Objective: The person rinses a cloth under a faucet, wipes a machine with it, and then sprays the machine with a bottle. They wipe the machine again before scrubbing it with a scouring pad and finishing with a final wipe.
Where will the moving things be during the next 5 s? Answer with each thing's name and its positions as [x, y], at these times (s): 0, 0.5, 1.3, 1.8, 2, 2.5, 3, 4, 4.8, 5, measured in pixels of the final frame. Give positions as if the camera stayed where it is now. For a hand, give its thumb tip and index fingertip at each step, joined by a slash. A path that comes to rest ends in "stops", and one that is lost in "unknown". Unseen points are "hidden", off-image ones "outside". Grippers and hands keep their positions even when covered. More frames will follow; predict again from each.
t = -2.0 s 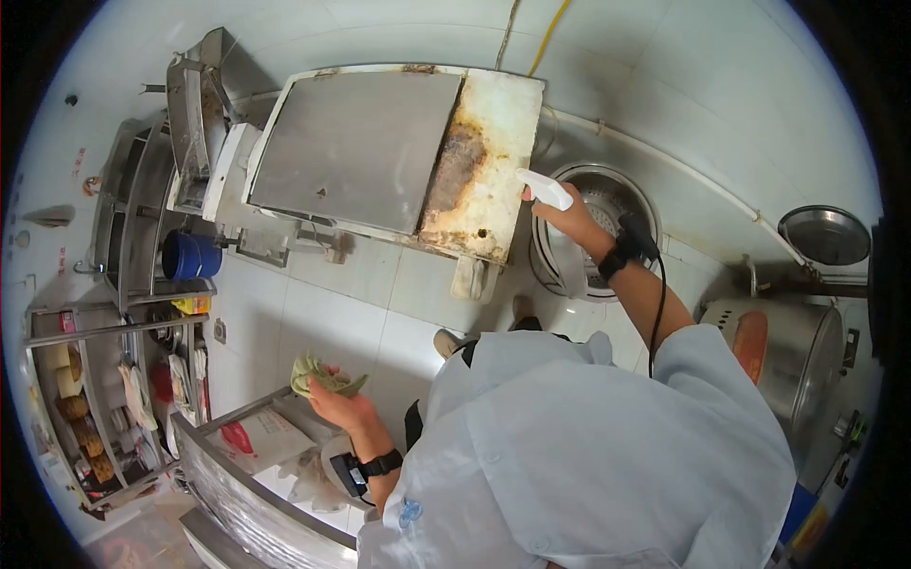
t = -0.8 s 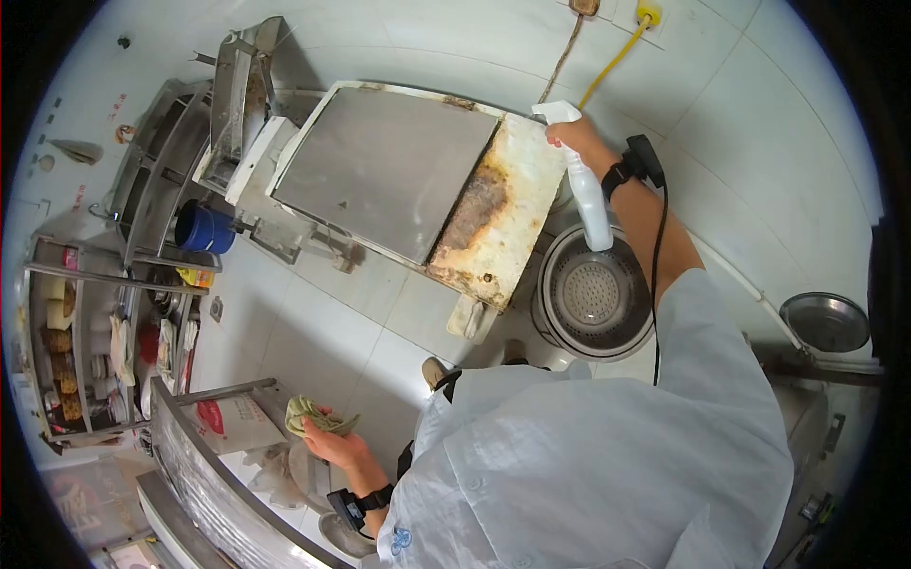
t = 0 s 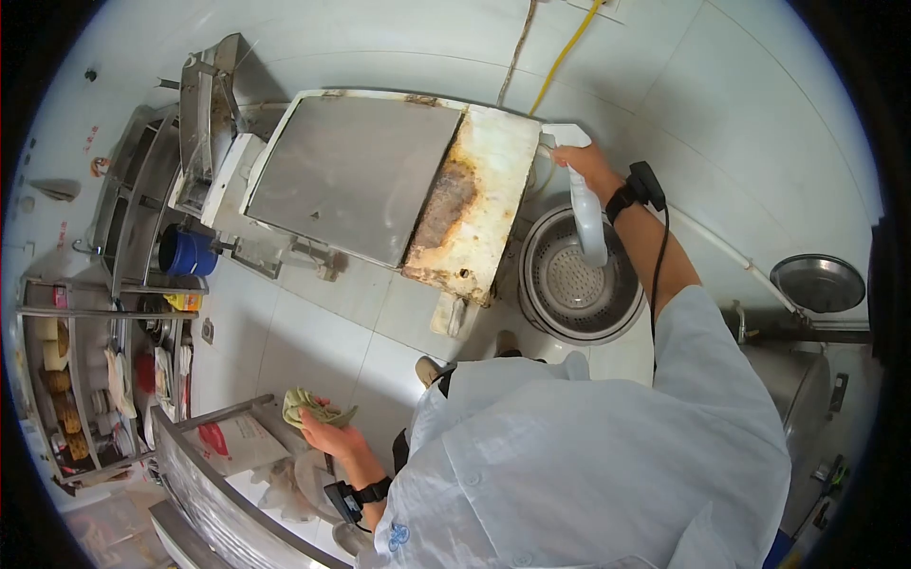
white spray bottle: [584, 199] [576, 214] [561, 237] [538, 299] [536, 311] [528, 352] [417, 407] [372, 327] [339, 309] [333, 304]
green cloth: [312, 408] [318, 412] [338, 416] [318, 443] [312, 450] [310, 456] [292, 490] [259, 473] [270, 483] [266, 484]
left hand: [302, 409]/[303, 399] [306, 412]/[308, 401] [329, 416]/[329, 406] [310, 443]/[310, 433] [304, 451]/[305, 442] [302, 457]/[303, 449] [288, 491]/[288, 484] [252, 474]/[256, 469] [265, 484]/[269, 480] [261, 485]/[265, 482]
right hand: [553, 151]/[553, 147] [552, 175]/[549, 165] [529, 202]/[526, 190] [499, 282]/[497, 270] [495, 296]/[493, 284] [506, 339]/[498, 316] [400, 399]/[397, 379] [362, 300]/[364, 291] [319, 280]/[321, 270] [311, 274]/[314, 265]

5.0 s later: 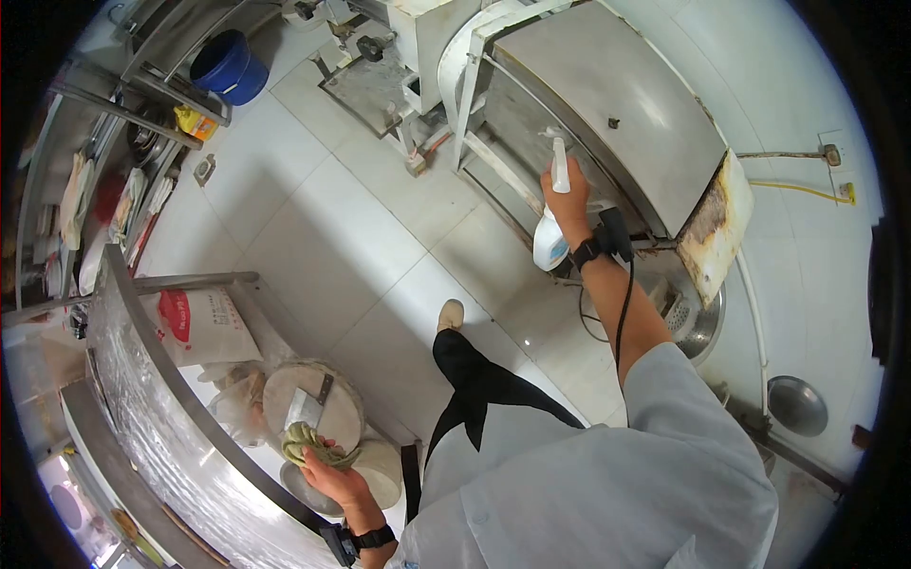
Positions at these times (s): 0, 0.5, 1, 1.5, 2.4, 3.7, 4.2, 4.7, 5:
white spray bottle: [552, 222] [533, 183] [544, 218] [577, 256] [579, 289] [615, 298] [601, 270] [558, 201] [567, 211]
green cloth: [312, 447] [300, 437] [297, 436] [313, 434] [314, 434] [327, 436] [324, 441] [305, 449] [299, 450]
left hand: [304, 449]/[306, 441] [294, 439]/[297, 431] [291, 438]/[295, 430] [304, 434]/[310, 428] [304, 436]/[307, 426] [319, 439]/[321, 427] [315, 445]/[318, 435] [299, 454]/[299, 441] [290, 454]/[292, 442]
right hand: [546, 170]/[556, 163] [517, 135]/[523, 125] [531, 169]/[539, 159] [573, 222]/[579, 208] [582, 246]/[592, 236] [624, 257]/[634, 254] [601, 218]/[609, 209] [535, 141]/[549, 125] [550, 144]/[565, 134]

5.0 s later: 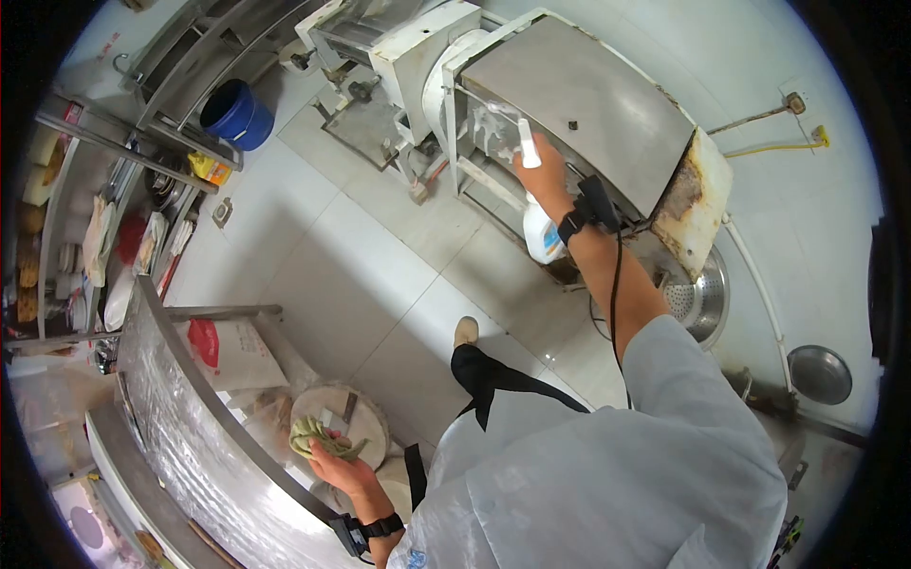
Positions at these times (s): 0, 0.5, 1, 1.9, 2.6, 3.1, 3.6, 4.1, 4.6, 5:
white spray bottle: [538, 208] [604, 277] [606, 294] [538, 223] [241, 52] [229, 1] outside outside outside outside
green cloth: [319, 438] [332, 414] [341, 427] [259, 375] [155, 206] [140, 127] [167, 55] [169, 51] stops
left hand: [310, 441]/[313, 432] [326, 417]/[327, 406] [335, 432]/[336, 421] [252, 376]/[255, 369] [153, 206]/[157, 204] [137, 125]/[142, 125] [164, 54]/[167, 56] [167, 50]/[169, 53] stops
right hand: [514, 153]/[525, 142] [601, 230]/[610, 223] [607, 259]/[615, 252] [544, 197]/[561, 173] [228, 38]/[236, 24] outside outside outside outside outside

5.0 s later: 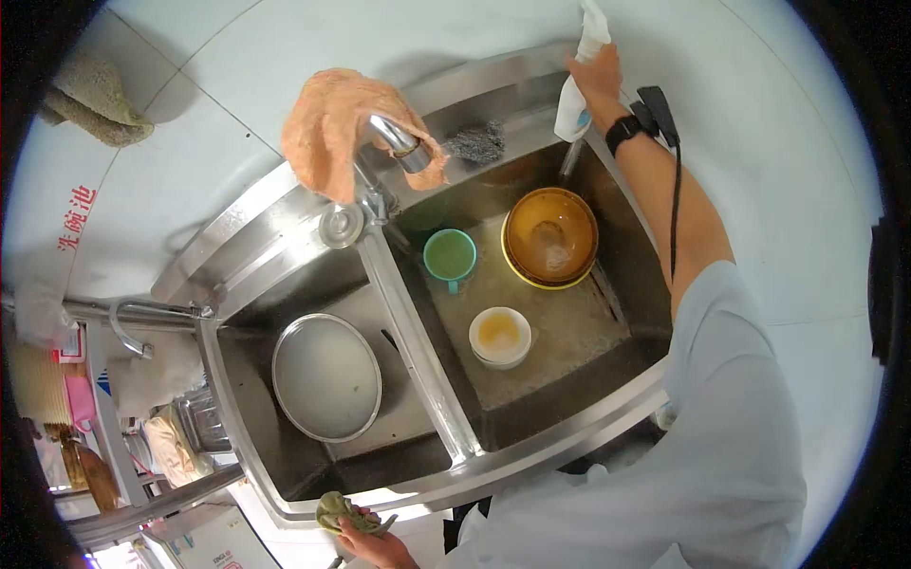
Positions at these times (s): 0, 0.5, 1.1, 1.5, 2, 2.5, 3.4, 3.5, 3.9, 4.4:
green cloth: [346, 514] [349, 505] [350, 495] outside outside outside outside outside outside outside
steel wool scouring pad: [477, 144] [477, 144] [577, 433] outside outside outside outside outside outside outside
left hand: [341, 516]/[332, 501] [343, 511]/[343, 502] [344, 501]/[349, 480] outside outside outside outside outside outside outside
right hand: [570, 55]/[598, 46] [499, 152]/[497, 120] [587, 439]/[582, 425] outside outside outside outside outside outside outside

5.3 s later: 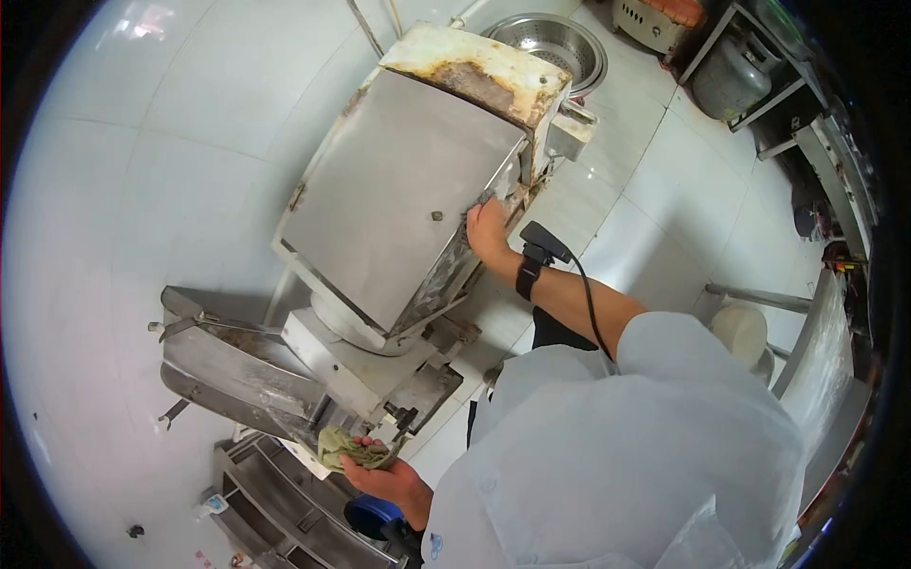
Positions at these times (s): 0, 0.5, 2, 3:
green cloth: [350, 450] [351, 485] [416, 458] [615, 408]
steel wool scouring pad: [471, 223] [462, 229] [525, 70] [446, 39]
left hand: [340, 459]/[348, 442] [341, 493]/[346, 477] [404, 469]/[407, 450] [614, 425]/[602, 412]
right hand: [473, 206]/[481, 210] [456, 222]/[462, 227] [541, 80]/[528, 66] [453, 43]/[446, 40]

